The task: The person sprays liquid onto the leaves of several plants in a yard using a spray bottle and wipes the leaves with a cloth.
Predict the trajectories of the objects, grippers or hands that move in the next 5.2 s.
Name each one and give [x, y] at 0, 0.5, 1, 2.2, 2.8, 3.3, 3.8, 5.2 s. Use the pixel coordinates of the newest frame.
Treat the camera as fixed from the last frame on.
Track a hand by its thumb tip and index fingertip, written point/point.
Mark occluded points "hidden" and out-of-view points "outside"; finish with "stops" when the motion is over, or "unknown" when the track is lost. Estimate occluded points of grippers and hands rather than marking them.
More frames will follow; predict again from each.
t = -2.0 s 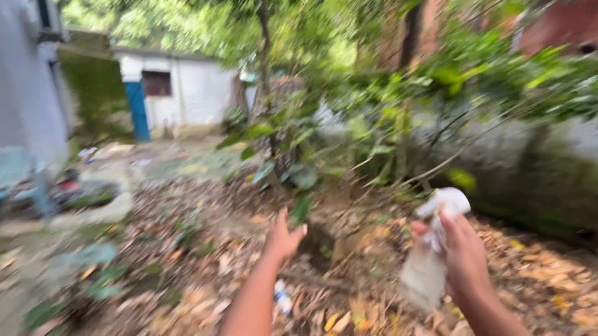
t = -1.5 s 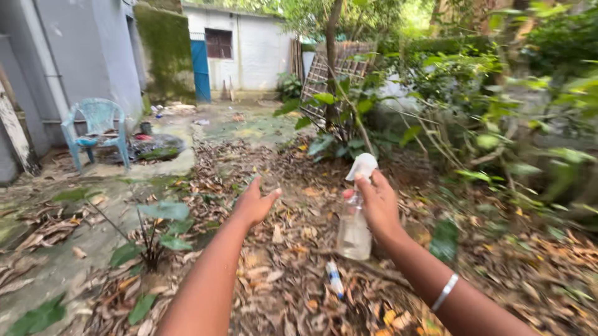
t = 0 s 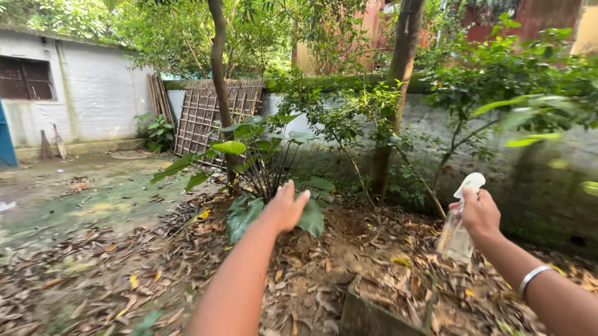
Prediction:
clear spray bottle with white trigger: [461, 222] [415, 191] [400, 159] [410, 145] [410, 126] [412, 122] [408, 125] [396, 144]
leafy green shrub branch: hidden hidden hidden [400, 114] [400, 114] [403, 118] [415, 111] [407, 132]
left hand: [308, 192]/[288, 178] [324, 167]/[311, 160] [345, 138]/[338, 134] [382, 133]/[380, 132] [390, 121]/[390, 121] [401, 118]/[403, 118] [409, 110]/[411, 110] [406, 131]/[404, 130]
right hand: [467, 186]/[462, 192] [420, 168]/[417, 173] [402, 143]/[401, 146] [413, 134]/[411, 136] [413, 116]/[411, 118] [413, 114]/[412, 115] [409, 119]/[409, 119] [401, 134]/[403, 134]

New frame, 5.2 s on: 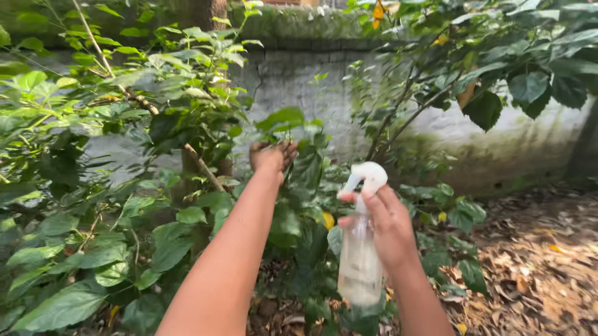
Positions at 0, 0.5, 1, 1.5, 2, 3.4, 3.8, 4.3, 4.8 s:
clear spray bottle with white trigger: [362, 238] [357, 244] [320, 223] [310, 226] [314, 226] [313, 245] [308, 243] [312, 239] [318, 236]
leafy green shrub branch: [297, 145] [284, 151] [278, 147] [280, 153] [280, 155] [285, 152] [275, 155] [276, 155] [285, 160]
left hand: [286, 139]/[273, 136] [270, 151]/[272, 150] [267, 149]/[276, 148] [271, 153]/[271, 151] [268, 156]/[263, 153] [272, 151]/[267, 148] [263, 156]/[259, 153] [263, 156]/[259, 153] [268, 161]/[263, 158]
right hand: [369, 190]/[358, 181] [341, 214]/[336, 207] [307, 202]/[309, 193] [302, 197]/[309, 193] [306, 192]/[312, 191] [303, 212]/[303, 194] [292, 213]/[298, 195] [306, 207]/[305, 196] [317, 203]/[312, 195]

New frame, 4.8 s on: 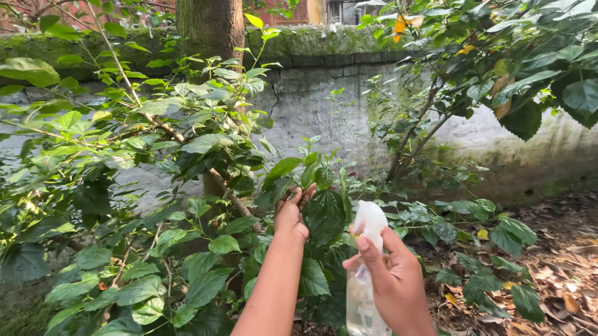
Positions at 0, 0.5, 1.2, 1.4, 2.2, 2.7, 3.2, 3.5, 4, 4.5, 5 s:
clear spray bottle with white trigger: [366, 275] [370, 274] [382, 276] [378, 275] [382, 266] [367, 270] [353, 273] [354, 272] [363, 284] [373, 289] [371, 291]
leafy green shrub branch: [318, 189] [316, 183] [321, 169] [320, 168] [314, 175] [301, 188] [282, 202] [279, 204] [273, 196] [274, 185] [269, 185]
left hand: [300, 190]/[294, 187] [298, 185]/[292, 183] [302, 174]/[298, 172] [303, 172]/[298, 170] [300, 173]/[301, 170] [292, 181]/[295, 181] [277, 193]/[285, 191] [277, 197]/[283, 194] [267, 188]/[275, 186] [269, 177]/[274, 179] [266, 176]/[269, 166]
right hand: [364, 240]/[355, 230] [373, 240]/[358, 228] [381, 240]/[369, 235] [376, 245]/[365, 237] [387, 238]/[377, 219] [369, 242]/[357, 224] [353, 248]/[340, 237] [357, 248]/[344, 234] [361, 253]/[346, 248] [366, 258]/[351, 250] [366, 260]/[351, 249]

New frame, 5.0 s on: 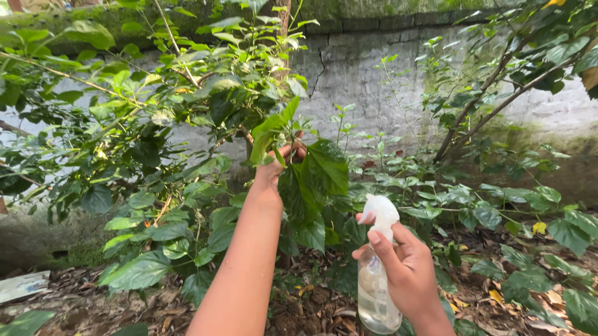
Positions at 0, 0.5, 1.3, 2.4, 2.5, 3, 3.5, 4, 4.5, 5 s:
clear spray bottle with white trigger: [378, 266] [376, 258] [359, 248] [350, 240] [349, 241] [351, 242] [353, 243] [355, 250] [364, 248] [354, 248]
leafy green shrub branch: [299, 154] [305, 168] [302, 165] [323, 161] [322, 163] [323, 165] [328, 161] [330, 159] [329, 167] [311, 180]
left hand: [296, 144]/[301, 135] [296, 155]/[302, 156] [294, 162]/[295, 150] [328, 162]/[322, 155] [330, 165]/[324, 155] [325, 162]/[321, 152] [326, 161]/[324, 150] [325, 161]/[323, 152] [329, 166]/[323, 155] [317, 176]/[317, 166]
right hand: [377, 235]/[365, 222] [376, 228]/[365, 218] [361, 215]/[352, 205] [351, 212]/[348, 204] [351, 211]/[348, 202] [357, 210]/[353, 208] [355, 215]/[352, 209] [354, 223]/[354, 215] [365, 215]/[363, 205] [357, 211]/[350, 208]

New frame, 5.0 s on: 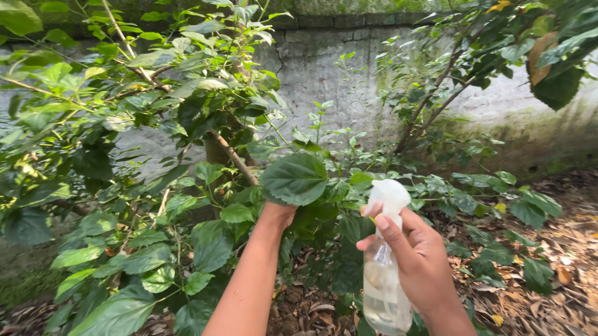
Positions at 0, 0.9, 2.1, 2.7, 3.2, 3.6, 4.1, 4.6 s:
clear spray bottle with white trigger: [386, 259] [396, 262] [363, 251] [384, 250] [379, 263] [359, 269] [347, 283] [343, 266]
leafy green shrub branch: [304, 185] [291, 181] [290, 155] [301, 182] [307, 198] [321, 197] [336, 203] [327, 204]
left hand: [310, 180]/[307, 169] [298, 178]/[301, 165] [289, 152]/[291, 144] [296, 180]/[297, 166] [295, 181]/[295, 178] [312, 181]/[315, 175] [318, 183]/[323, 180] [325, 198]/[323, 187]
right hand: [387, 219]/[372, 215] [395, 223]/[373, 224] [361, 221]/[346, 209] [388, 215]/[365, 213] [381, 220]/[364, 231] [365, 227]/[351, 231] [353, 239]/[340, 241] [351, 228]/[338, 223]

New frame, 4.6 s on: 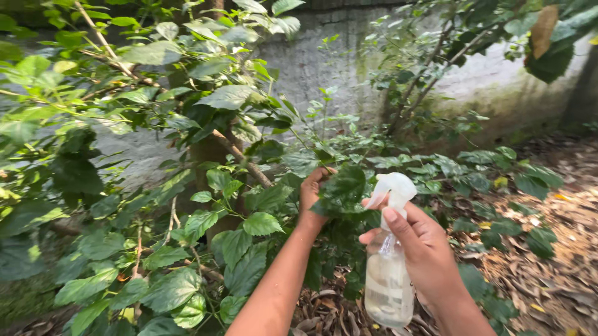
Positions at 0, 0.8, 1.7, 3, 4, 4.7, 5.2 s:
clear spray bottle with white trigger: [390, 252] [404, 218] [404, 220] [366, 199] [346, 197] [336, 226] [340, 223]
leafy green shrub branch: [340, 191] [343, 176] [351, 162] [274, 219] [236, 239] [218, 249] [218, 254]
left hand: [338, 185]/[335, 174] [332, 176]/[328, 173] [350, 157]/[338, 161] [285, 215]/[291, 207] [249, 245]/[247, 224] [230, 239]/[230, 218] [225, 249]/[229, 224]
right hand: [394, 214]/[375, 210] [407, 182]/[390, 182] [402, 189]/[389, 185] [342, 157]/[325, 178] [323, 154]/[302, 179] [311, 188]/[291, 208] [317, 187]/[303, 211]

